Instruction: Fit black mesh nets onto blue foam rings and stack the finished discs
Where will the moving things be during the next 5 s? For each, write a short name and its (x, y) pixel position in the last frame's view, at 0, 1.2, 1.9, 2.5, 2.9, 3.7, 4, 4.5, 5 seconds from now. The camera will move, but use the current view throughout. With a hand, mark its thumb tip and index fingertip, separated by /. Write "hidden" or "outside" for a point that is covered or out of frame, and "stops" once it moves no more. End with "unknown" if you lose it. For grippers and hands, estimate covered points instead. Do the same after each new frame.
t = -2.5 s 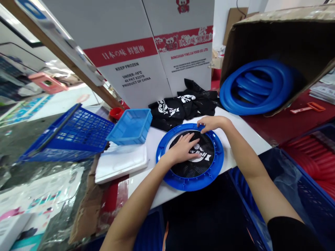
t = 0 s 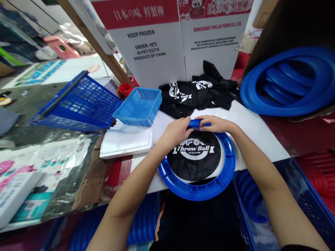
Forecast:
blue plastic ring: (197, 159) (197, 159) (196, 161) (196, 161) (197, 160) (194, 154) stops
left hand: (191, 129)/(188, 125) (193, 129)/(193, 127) (192, 126)/(193, 127) (192, 126)/(195, 127) (191, 126)/(195, 128) (195, 169)/(197, 171) (193, 166)/(197, 165) (197, 173)/(200, 173) (193, 181)/(198, 181)
right hand: (200, 130)/(200, 132) (197, 129)/(195, 131) (197, 125)/(197, 127) (197, 123)/(196, 126) (198, 124)/(196, 126) (198, 117)/(195, 120) (197, 134)/(197, 131) (205, 172)/(197, 175) (206, 181)/(203, 185)

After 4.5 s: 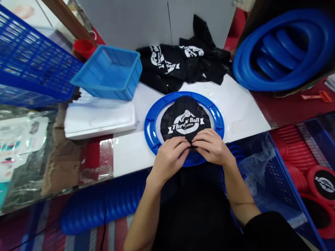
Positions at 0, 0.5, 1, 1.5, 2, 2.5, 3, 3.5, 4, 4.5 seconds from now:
blue plastic ring: (184, 129) (183, 128) (184, 127) (185, 128) (185, 129) (196, 151) (191, 151) stops
black Throw Ball mesh net: (186, 123) (184, 127) (184, 126) (184, 126) (185, 126) (194, 144) (190, 139) stops
left hand: (188, 147)/(192, 147) (184, 154)/(189, 154) (182, 157)/(185, 160) (181, 156)/(185, 159) (181, 158)/(184, 159) (178, 141)/(181, 127) (186, 120)/(186, 120) (186, 116)/(184, 115) (185, 112)/(185, 113) (185, 112)/(187, 113)
right hand: (196, 146)/(189, 148) (197, 154)/(194, 157) (202, 153)/(192, 157) (200, 156)/(188, 158) (196, 155)/(188, 157) (179, 178)/(176, 174) (190, 119)/(188, 118) (191, 111)/(192, 113) stops

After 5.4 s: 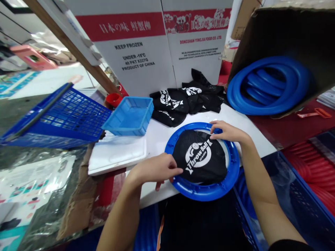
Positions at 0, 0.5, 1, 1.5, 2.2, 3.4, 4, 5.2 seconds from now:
blue plastic ring: (202, 161) (200, 185) (196, 188) (199, 183) (198, 184) (198, 183) (197, 182) (199, 172)
black Throw Ball mesh net: (199, 156) (200, 180) (196, 183) (199, 180) (197, 178) (197, 176) (196, 176) (199, 166)
left hand: (183, 172)/(170, 182) (196, 154)/(198, 149) (190, 154)/(190, 151) (193, 150)/(192, 149) (190, 143)/(189, 144) (190, 141)/(190, 143) (190, 141)/(190, 143) (190, 154)/(186, 145)
right hand: (210, 138)/(210, 135) (198, 147)/(196, 148) (200, 141)/(199, 138) (199, 150)/(198, 151) (196, 144)/(191, 137) (199, 137)/(196, 140) (199, 138)/(196, 140) (207, 133)/(202, 135)

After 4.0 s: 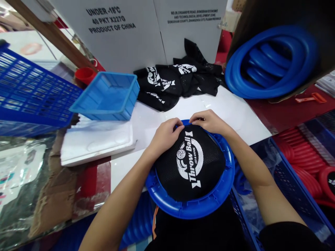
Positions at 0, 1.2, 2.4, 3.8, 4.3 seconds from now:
blue plastic ring: (190, 169) (193, 158) (196, 157) stops
black Throw Ball mesh net: (190, 162) (192, 153) (194, 151) stops
left hand: (183, 126)/(183, 129) (183, 140)/(179, 131) (172, 127)/(171, 129) (172, 121)/(173, 125) (171, 121)/(172, 124)
right hand: (193, 123)/(189, 125) (202, 118)/(197, 120) (192, 122)/(194, 121) (198, 116)/(201, 117) (197, 116)/(198, 117)

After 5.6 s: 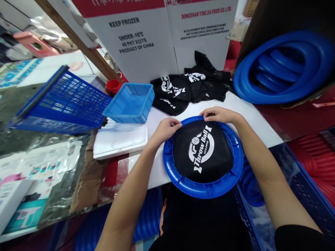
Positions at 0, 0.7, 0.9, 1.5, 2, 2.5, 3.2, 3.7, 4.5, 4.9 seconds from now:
blue plastic ring: (203, 157) (203, 159) (203, 159) (201, 160) (200, 158) (200, 159) (199, 160) (199, 160) (199, 160) (196, 160)
black Throw Ball mesh net: (203, 151) (202, 154) (202, 153) (200, 153) (200, 153) (200, 153) (198, 153) (198, 154) (198, 154) (195, 154)
left hand: (181, 124)/(182, 127) (187, 125)/(188, 126) (186, 124)/(188, 126) (186, 123)/(186, 126) (184, 122)/(186, 125) (184, 122)/(186, 124) (184, 125)/(186, 127) (185, 126)/(189, 126) (186, 127)/(188, 126) (183, 126)/(180, 126)
right hand: (204, 121)/(206, 122) (199, 121)/(200, 122) (198, 120)/(199, 121) (198, 120)/(198, 121) (200, 121)/(199, 121) (194, 120)/(193, 121) (190, 121)/(190, 123) (192, 122)/(192, 123) (191, 122)/(190, 122) (203, 115)/(202, 114)

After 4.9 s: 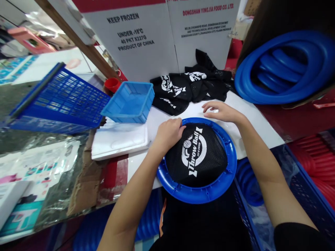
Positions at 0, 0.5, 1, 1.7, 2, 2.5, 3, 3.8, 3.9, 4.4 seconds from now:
blue plastic ring: (196, 160) (207, 153) (207, 155) (200, 157) (200, 158) (203, 156) stops
black Throw Ball mesh net: (195, 154) (204, 149) (203, 150) (197, 152) (197, 153) (201, 150) stops
left hand: (184, 126)/(181, 126) (179, 131)/(178, 136) (185, 131)/(180, 137) (188, 136)/(187, 130) (183, 131)/(182, 131) (180, 128)/(181, 130) (180, 128)/(180, 124) (177, 128)/(180, 128) (177, 128)/(181, 129) (175, 129)/(181, 131)
right hand: (204, 115)/(203, 114) (212, 125)/(209, 121) (207, 128)/(208, 126) (205, 126)/(205, 125) (207, 128)/(207, 127) (205, 119)/(205, 120) stops

